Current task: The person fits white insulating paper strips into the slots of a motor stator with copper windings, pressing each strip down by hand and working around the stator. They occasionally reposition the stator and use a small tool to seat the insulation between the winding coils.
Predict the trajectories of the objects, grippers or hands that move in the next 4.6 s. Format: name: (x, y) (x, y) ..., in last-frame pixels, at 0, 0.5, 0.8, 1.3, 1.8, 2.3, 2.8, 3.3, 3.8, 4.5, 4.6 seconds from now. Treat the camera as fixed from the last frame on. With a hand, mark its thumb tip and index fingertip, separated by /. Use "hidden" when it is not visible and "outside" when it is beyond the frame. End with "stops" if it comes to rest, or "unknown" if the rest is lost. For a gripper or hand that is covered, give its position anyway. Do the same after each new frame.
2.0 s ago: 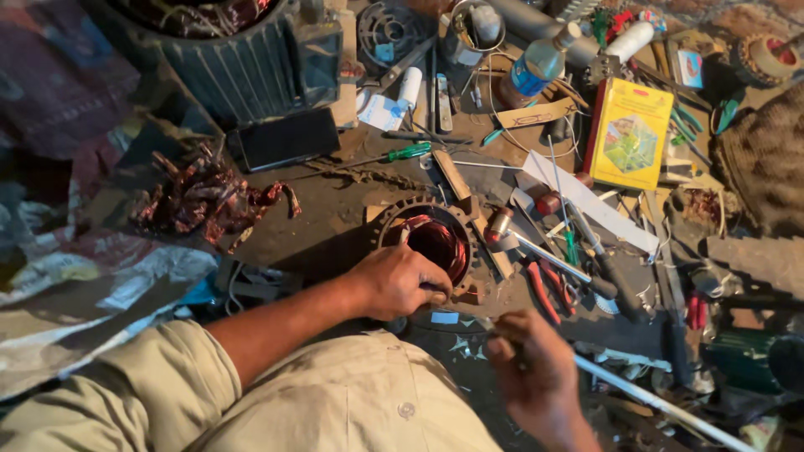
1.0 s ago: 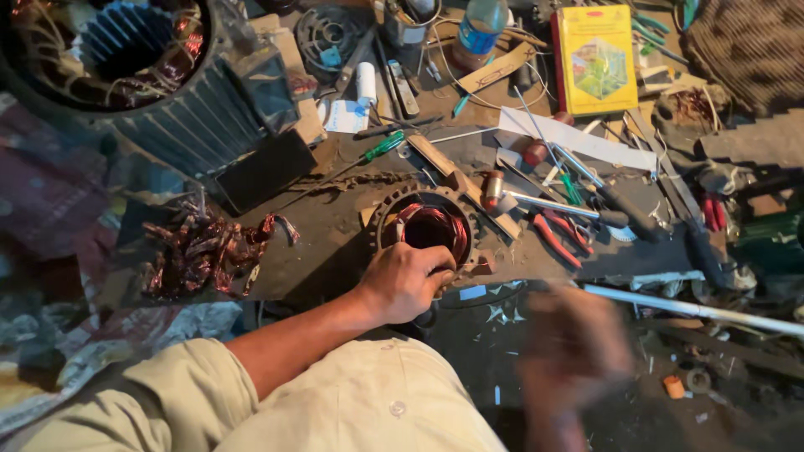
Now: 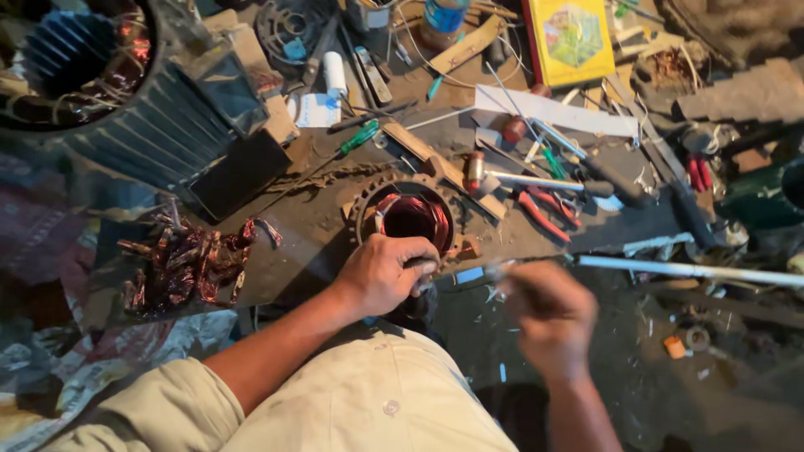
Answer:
thin metal scraper blade: (498, 274) (478, 263) (471, 308) (451, 268) (507, 238) (505, 254) (465, 278) (442, 284) (444, 260) (433, 254) (431, 252)
left hand: (426, 268)/(431, 268) (431, 264)/(437, 257) (424, 269)/(432, 262) (429, 268)/(434, 261) (421, 279)/(441, 267) (431, 272)/(440, 264) (439, 267)/(442, 259) (438, 259)/(443, 250) (439, 258)/(445, 250) (423, 263)/(423, 255) (424, 263)/(426, 257)
right hand: (499, 285)/(502, 271) (481, 277)/(484, 268) (481, 265)/(483, 248) (448, 288)/(454, 267) (454, 290)/(437, 274) (496, 276)/(502, 255) (463, 284)/(467, 265) (451, 295)/(453, 284) (462, 271)/(462, 256) (435, 264)/(432, 256) (432, 262)/(430, 255)

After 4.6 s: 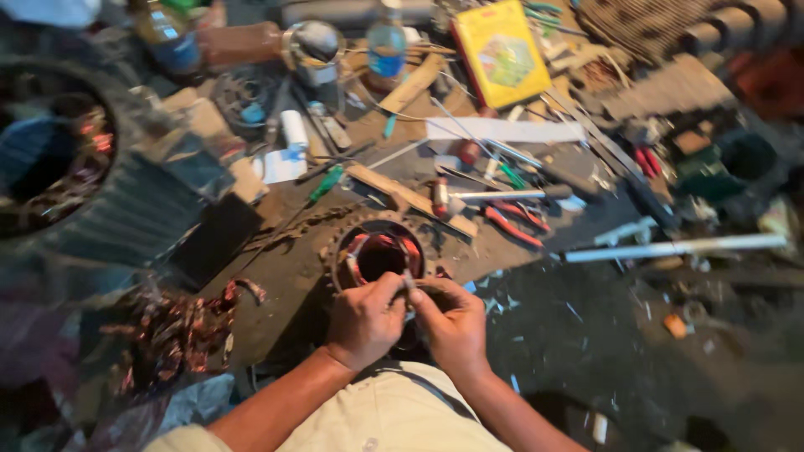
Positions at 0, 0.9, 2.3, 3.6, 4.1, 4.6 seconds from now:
thin metal scraper blade: (410, 282) (425, 281) (458, 248) (459, 247) (456, 269) (447, 265)
left hand: (404, 294)/(405, 288) (408, 295)/(408, 288) (409, 299)/(415, 293) (420, 286)/(420, 273) (428, 288)/(433, 280) (408, 282)/(417, 275)
right hand: (412, 292)/(409, 285) (424, 291)/(422, 276) (463, 274)/(456, 248) (458, 267)/(454, 251) (457, 291)/(451, 273) (449, 282)/(446, 242)

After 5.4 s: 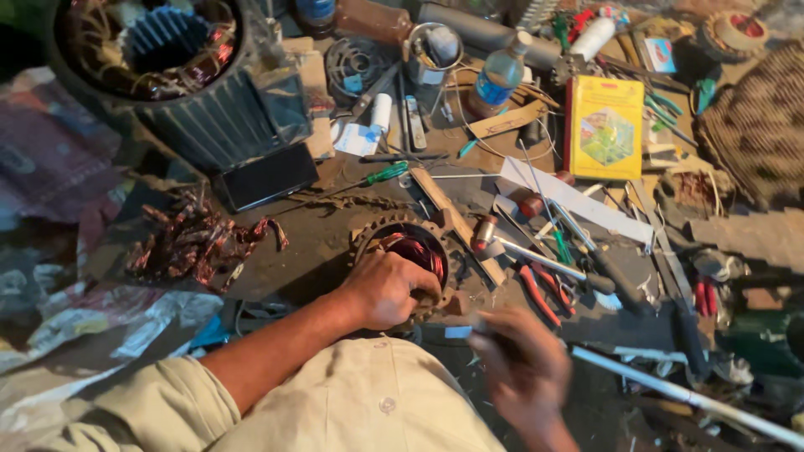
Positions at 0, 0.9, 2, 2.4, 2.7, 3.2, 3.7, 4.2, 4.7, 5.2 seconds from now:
thin metal scraper blade: (482, 329) hidden hidden hidden (472, 313) (470, 321) (450, 313) (436, 299) (562, 293) (512, 296)
left hand: (414, 299)/(435, 298) (429, 297)/(444, 288) (433, 302)/(448, 280) (205, 270)/(249, 235) (359, 292)/(360, 282) (379, 357)/(397, 330) (418, 300)/(423, 294) (420, 294)/(426, 288) (424, 299)/(426, 294) (410, 288)/(407, 213)
right hand: (480, 339)/(485, 326) (482, 331)/(476, 325) (518, 286)/(513, 282) (502, 318)/(505, 296) (478, 326)/(476, 322) (476, 331)/(474, 330) (454, 325)/(449, 316) (440, 312)/(440, 295) (540, 306)/(546, 290) (516, 307)/(516, 295)

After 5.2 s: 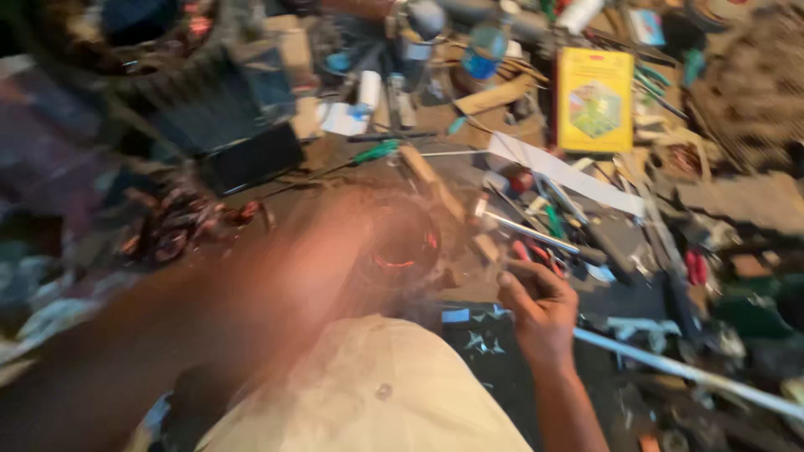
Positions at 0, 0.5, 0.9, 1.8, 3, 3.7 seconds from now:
thin metal scraper blade: (504, 269) (443, 291) (430, 276) (466, 280) (476, 285) (431, 300)
left hand: (396, 246)/(391, 172) (419, 269)/(424, 265) (421, 270)/(422, 264) (425, 275)/(426, 274) (423, 282)/(431, 274) (422, 283)/(429, 273)
right hand: (508, 279)/(508, 267) (450, 303)/(450, 291) (435, 290)/(435, 271) (437, 289)/(424, 274) (475, 297)/(476, 278) (447, 314)/(435, 299)

